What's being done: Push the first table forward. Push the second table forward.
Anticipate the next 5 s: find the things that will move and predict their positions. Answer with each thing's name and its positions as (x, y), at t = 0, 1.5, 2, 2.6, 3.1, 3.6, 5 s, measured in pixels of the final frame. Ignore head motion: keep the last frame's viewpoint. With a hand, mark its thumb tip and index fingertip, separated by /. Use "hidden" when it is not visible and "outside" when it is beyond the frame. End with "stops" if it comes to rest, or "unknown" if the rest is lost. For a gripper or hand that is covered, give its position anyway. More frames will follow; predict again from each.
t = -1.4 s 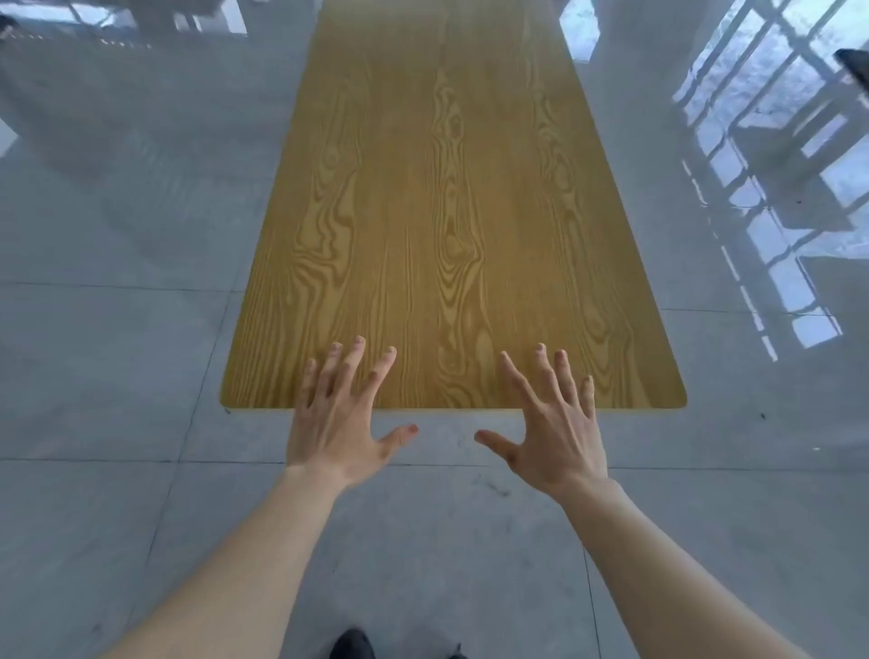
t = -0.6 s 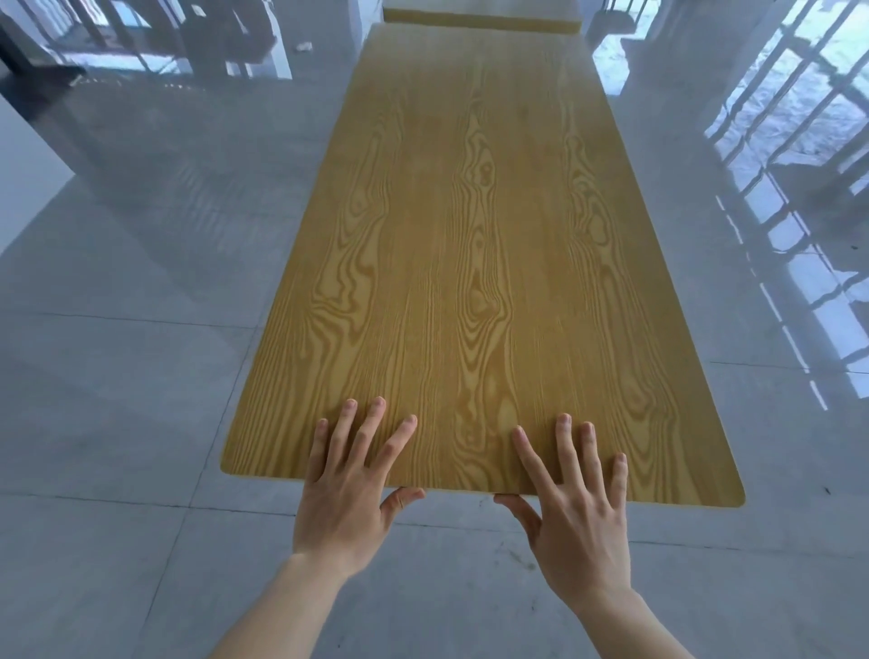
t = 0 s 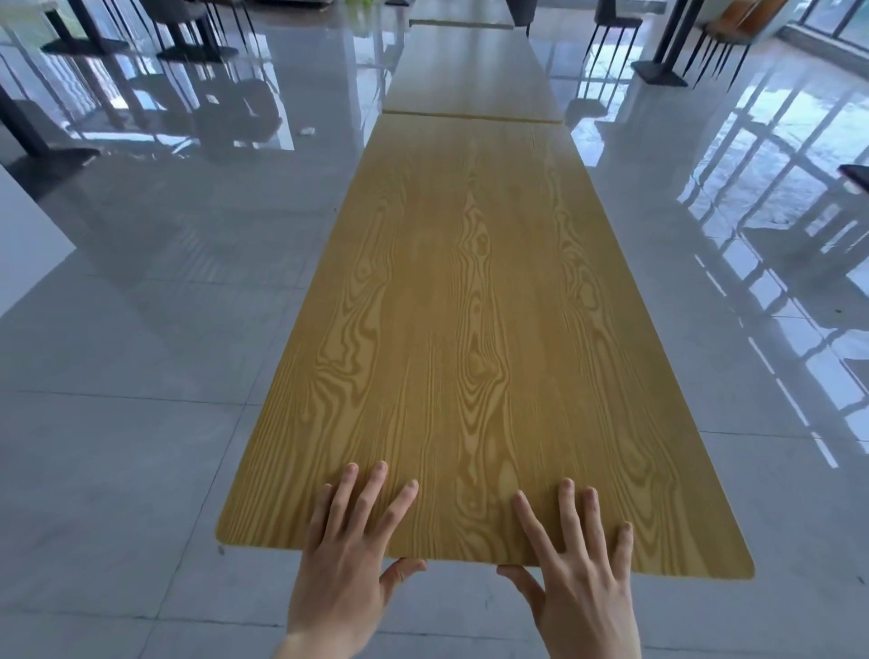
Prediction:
wood-grain rectangular table: (478, 279) (496, 249) stops
left hand: (423, 559)/(407, 491) (364, 313)/(330, 219) outside/(32, 26) outside outside outside outside
right hand: (504, 567)/(527, 509) (391, 314)/(460, 244) (70, 94)/(188, 75) outside outside outside outside

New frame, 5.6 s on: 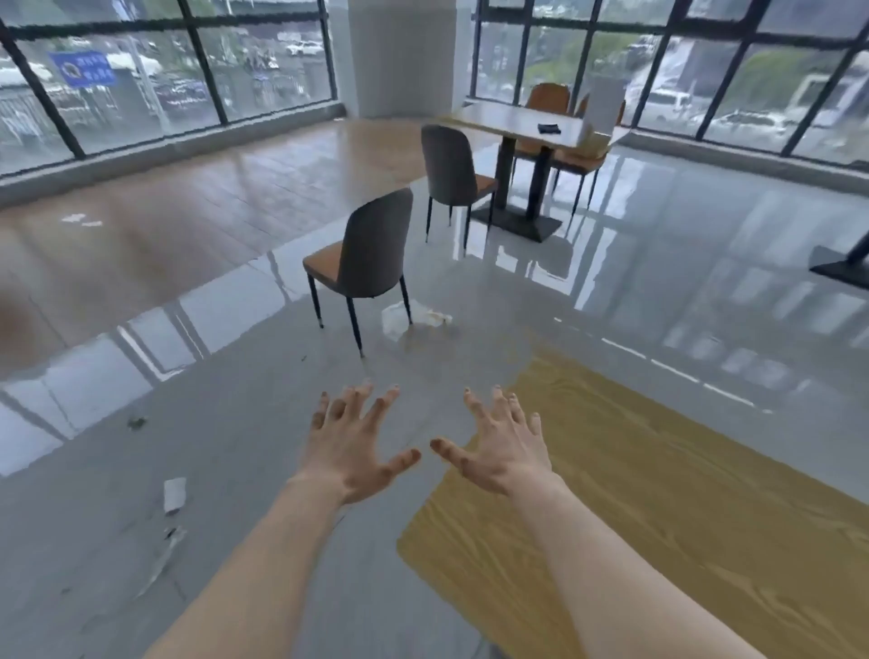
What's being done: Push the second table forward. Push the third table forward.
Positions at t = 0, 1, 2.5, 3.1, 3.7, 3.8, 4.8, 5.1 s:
wood-grain rectangular table: (665, 530) (665, 530) (737, 619) (769, 633) (805, 653) outside outside outside
left hand: (418, 446)/(393, 380) (547, 364)/(600, 364) (480, 421)/(517, 435) (502, 431)/(540, 445) (531, 444)/(572, 461) (539, 447)/(580, 464) (564, 454)/(629, 484) (592, 548)/(691, 590)
right hand: (436, 438)/(470, 386) (575, 417)/(638, 453) (450, 457)/(475, 487) (473, 470)/(496, 501) (489, 471)/(535, 517) (506, 482)/(538, 521) (556, 474)/(598, 534) (570, 568)/outside

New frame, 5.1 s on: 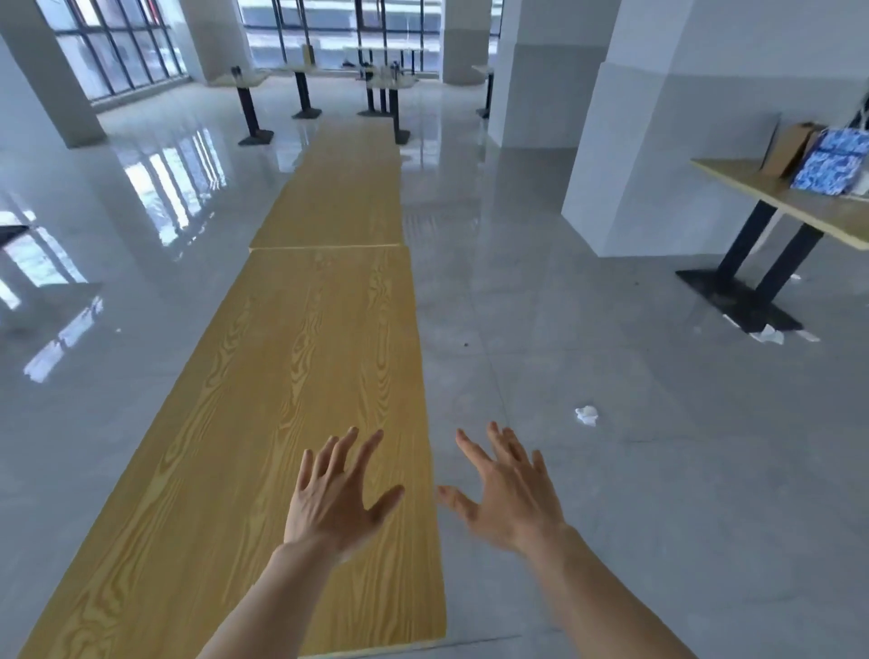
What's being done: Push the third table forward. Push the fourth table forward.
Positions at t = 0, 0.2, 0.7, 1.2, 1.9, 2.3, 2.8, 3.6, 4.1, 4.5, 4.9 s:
left hand: (402, 483)/(377, 420) (474, 414)/(428, 365) (483, 281)/(441, 265) (459, 220)/(426, 213) (425, 227)/(397, 228) (419, 253)/(390, 255) (414, 271)/(390, 273) stops
right hand: (438, 483)/(460, 422) (520, 413)/(516, 361) (517, 266)/(502, 245) (472, 212)/(464, 196) (428, 218)/(409, 204) (418, 251)/(392, 239) (411, 264)/(389, 260) (410, 277)/(384, 260) (398, 258)/(379, 261) (402, 254)/(386, 259) (416, 272)/(390, 257)

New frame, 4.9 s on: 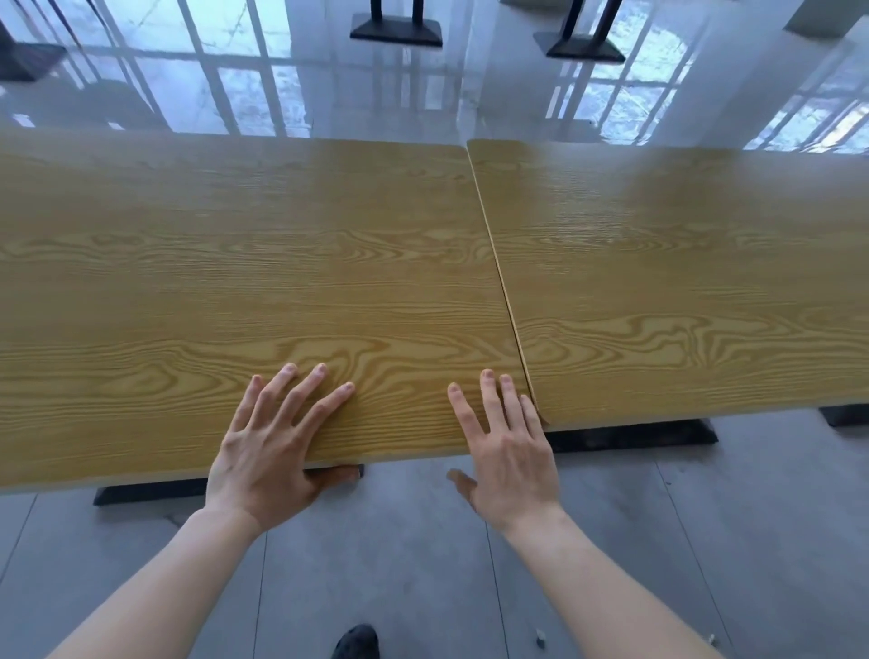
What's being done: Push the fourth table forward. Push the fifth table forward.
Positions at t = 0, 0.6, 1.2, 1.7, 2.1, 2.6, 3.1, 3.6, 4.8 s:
wood-grain rectangular table: (231, 296) (245, 298) (230, 304) (216, 305) (216, 305) (216, 305) hidden hidden hidden
left hand: (358, 473)/(345, 388) (367, 456)/(343, 375) (365, 454)/(342, 375) (372, 438)/(349, 357) (415, 370)/(387, 280) (832, 257)/(719, 137) outside outside outside
right hand: (457, 478)/(464, 389) (425, 442)/(455, 368) (422, 441)/(452, 367) (419, 432)/(456, 358) (478, 368)/(527, 299) outside outside outside outside

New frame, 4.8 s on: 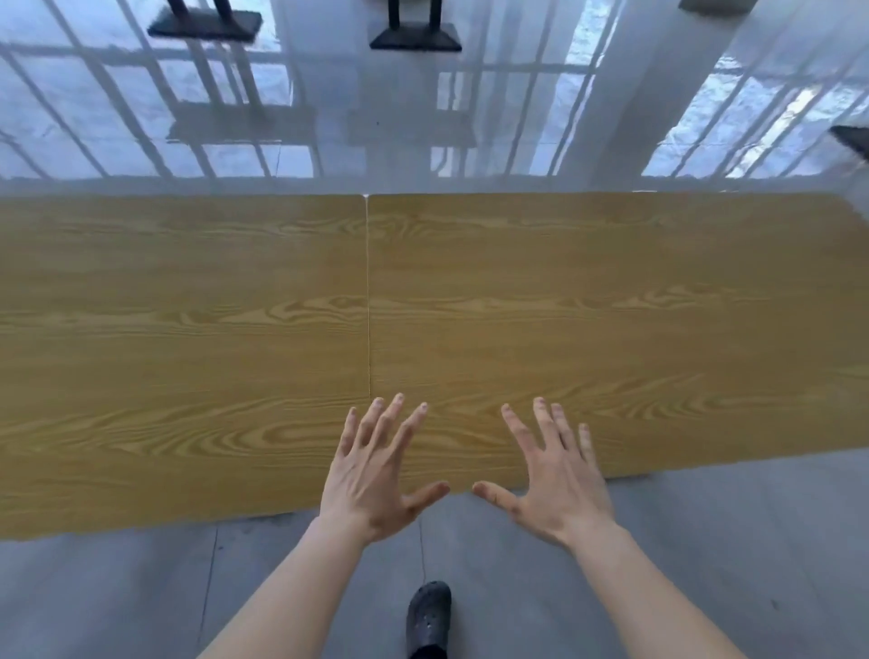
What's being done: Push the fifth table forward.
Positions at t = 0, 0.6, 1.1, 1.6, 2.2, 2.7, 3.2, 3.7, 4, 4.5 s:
wood-grain rectangular table: (631, 326) (631, 326) (573, 322) (575, 320) (579, 321) (580, 320) (580, 317) (586, 318) (575, 321) (575, 321)
left hand: (450, 481)/(422, 398) (508, 495)/(475, 407) (501, 487)/(471, 405) (483, 498)/(460, 411) (486, 494)/(457, 408) (486, 495)/(456, 409) (482, 500)/(454, 410) (480, 503)/(456, 416) (497, 487)/(458, 414) (476, 468)/(443, 412)
right hand: (476, 478)/(512, 397) (507, 490)/(509, 396) (508, 492)/(503, 395) (489, 497)/(486, 396) (483, 499)/(486, 402) (504, 502)/(492, 408) (522, 488)/(490, 409) (528, 489)/(495, 419) (494, 477)/(497, 409) (493, 458)/(493, 403)

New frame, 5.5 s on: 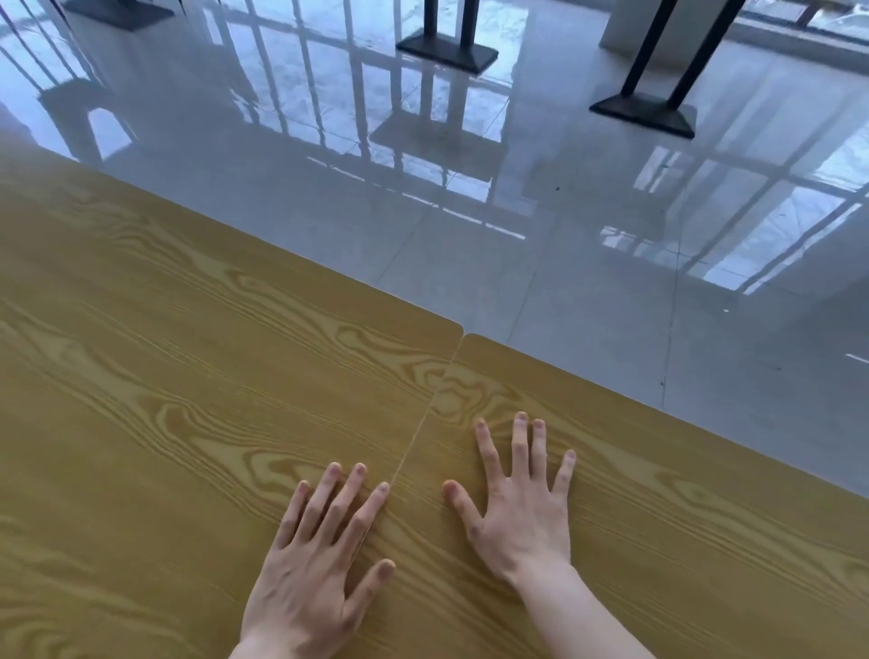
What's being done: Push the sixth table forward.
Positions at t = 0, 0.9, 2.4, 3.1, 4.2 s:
left hand: (388, 563)/(377, 489) outside outside outside outside
right hand: (449, 480)/(484, 420) (44, 529)/(156, 405) outside outside outside

